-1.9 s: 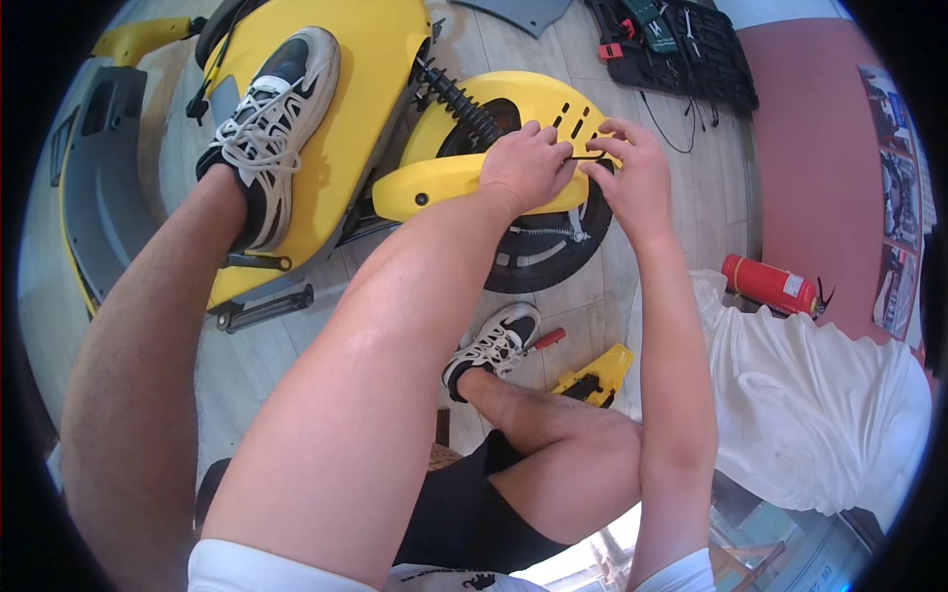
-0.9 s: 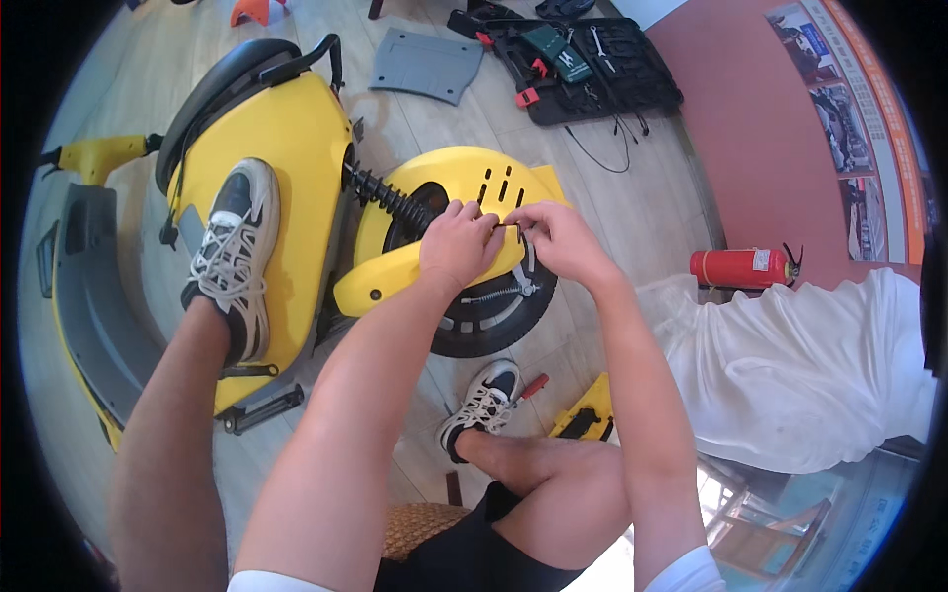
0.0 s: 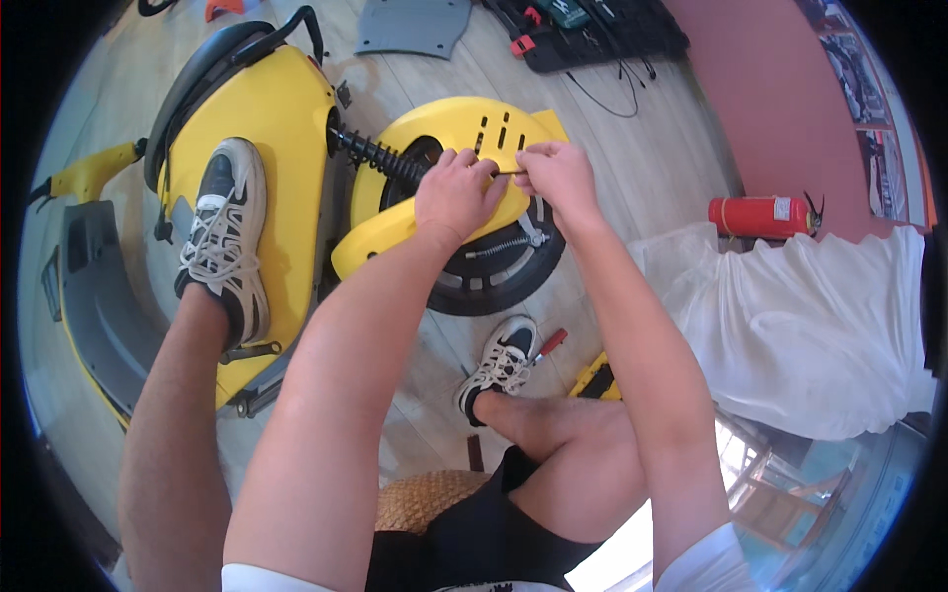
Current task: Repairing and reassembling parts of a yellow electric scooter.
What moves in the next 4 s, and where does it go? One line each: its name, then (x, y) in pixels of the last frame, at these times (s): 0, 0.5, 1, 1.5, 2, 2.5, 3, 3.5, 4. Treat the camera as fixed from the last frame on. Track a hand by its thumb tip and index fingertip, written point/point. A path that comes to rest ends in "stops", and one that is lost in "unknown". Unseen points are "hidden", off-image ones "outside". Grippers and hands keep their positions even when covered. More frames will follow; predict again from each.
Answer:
right hand: (521, 155)/(521, 157) (521, 144)/(532, 134) (521, 167)/(526, 161) (522, 162)/(528, 162) (529, 163)/(540, 168) (533, 176)/(523, 165) (522, 181)/(518, 162) (499, 161)/(520, 157) (508, 133)/(522, 163)

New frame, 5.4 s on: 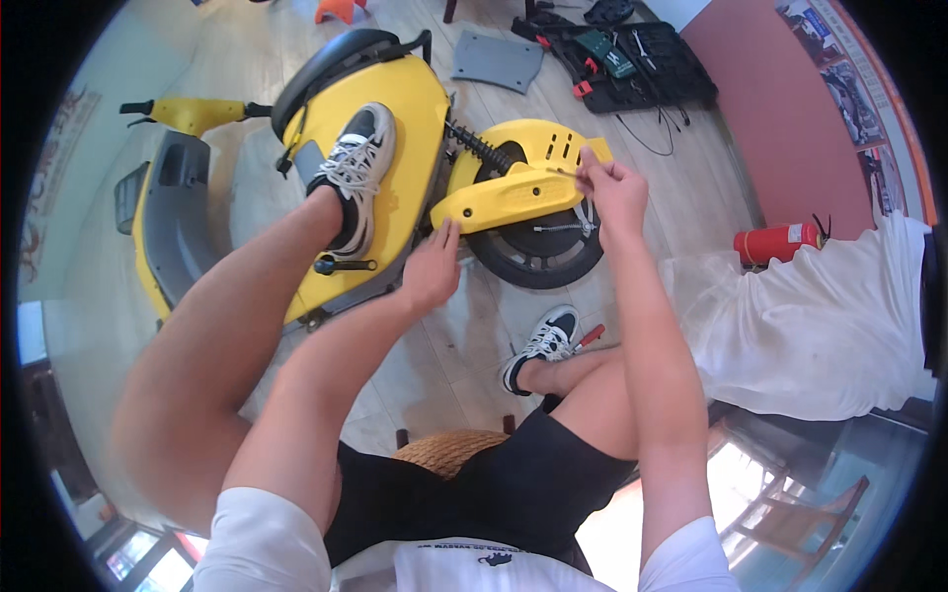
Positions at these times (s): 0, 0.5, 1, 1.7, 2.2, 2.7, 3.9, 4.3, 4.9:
black hex key: (564, 173) (460, 306) (488, 322) hidden hidden hidden (455, 316) (418, 326) (374, 261)
left hand: (456, 268)/(456, 228) (467, 413)/(476, 390) (243, 550)/(237, 539) (259, 573)/(263, 573) (205, 576)/(171, 544) (199, 506)/(176, 484) (196, 437)/(188, 400) (207, 488)/(193, 454) (218, 502)/(202, 474)
right hand: (586, 149)/(584, 174) (451, 288)/(470, 298) (466, 303)/(489, 308) (467, 313)/(486, 311) (441, 310)/(462, 304) (416, 312)/(427, 303) (465, 327)/(468, 318) (430, 332)/(432, 322) (390, 274)/(395, 268)

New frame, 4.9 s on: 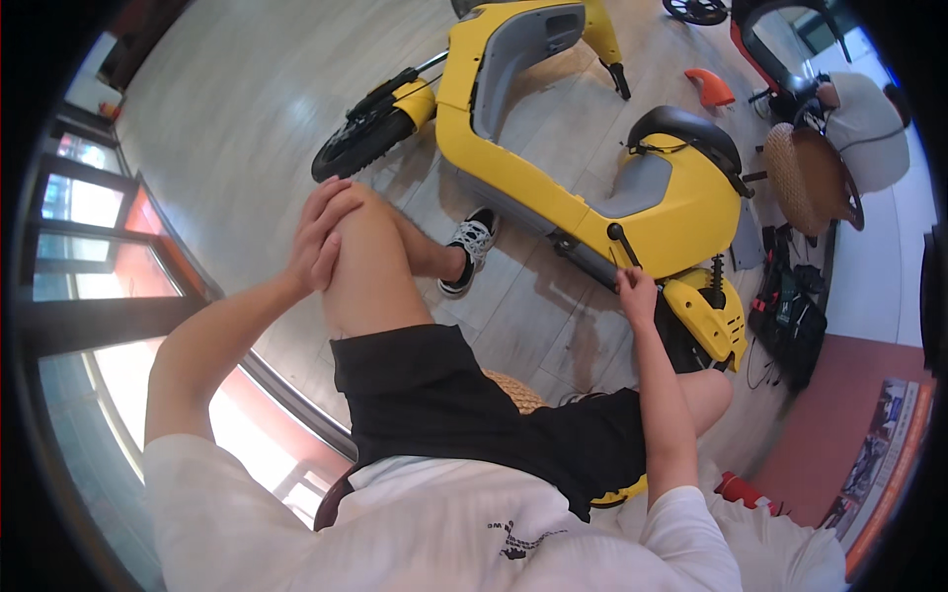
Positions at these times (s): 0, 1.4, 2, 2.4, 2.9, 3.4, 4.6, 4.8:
black hex key: (615, 259) (609, 355) (609, 359) (611, 355) (601, 353) (613, 348) (620, 345) (619, 334)
black scooter kickstand: (587, 262) (587, 262) (577, 268) (569, 277) (532, 262) (520, 259) (592, 269) (592, 269)
left hand: (341, 237)/(354, 200) (541, 282)/(530, 281) (590, 265)/(596, 275) (586, 276)/(579, 287) (532, 245)/(543, 258) (534, 239)/(540, 250) (571, 261)/(549, 281) (590, 277)/(564, 293)
right hand: (616, 277)/(618, 277) (607, 353)/(609, 355) (613, 364)/(613, 368) (616, 359)/(616, 362) (607, 355)/(609, 360) (614, 354)/(614, 357) (623, 351)/(618, 353) (620, 346)/(616, 348)

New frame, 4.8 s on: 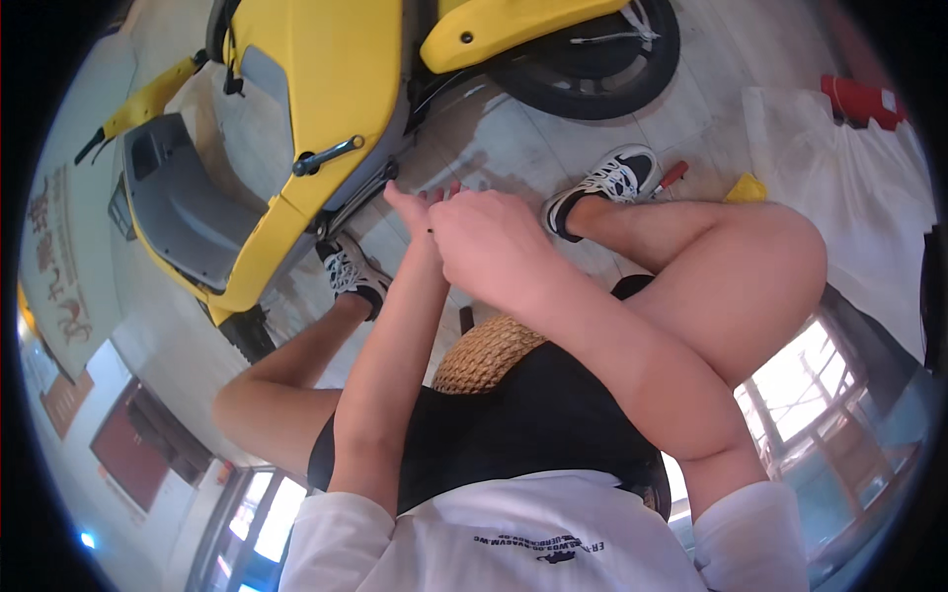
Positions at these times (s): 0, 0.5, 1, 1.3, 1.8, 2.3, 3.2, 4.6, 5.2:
black scooter kickstand: (360, 200) (361, 194) (340, 262) (328, 273) (331, 246) (332, 264) (364, 195) stops
left hand: (393, 174)/(426, 186) (365, 154)/(371, 155) (343, 254)/(340, 273) (320, 284)/(335, 279) (321, 258)/(311, 252) (330, 273)/(325, 254) (440, 231)/(452, 227) (511, 274)/(515, 256) (449, 267)/(438, 244)
right hand: (449, 239)/(457, 236) (478, 250)/(476, 251) (491, 246)/(478, 231) (498, 259)/(482, 242) (505, 250)/(497, 243) (495, 253)/(483, 244) (507, 258)/(501, 252) (516, 224)/(519, 222) (525, 236)/(539, 241)

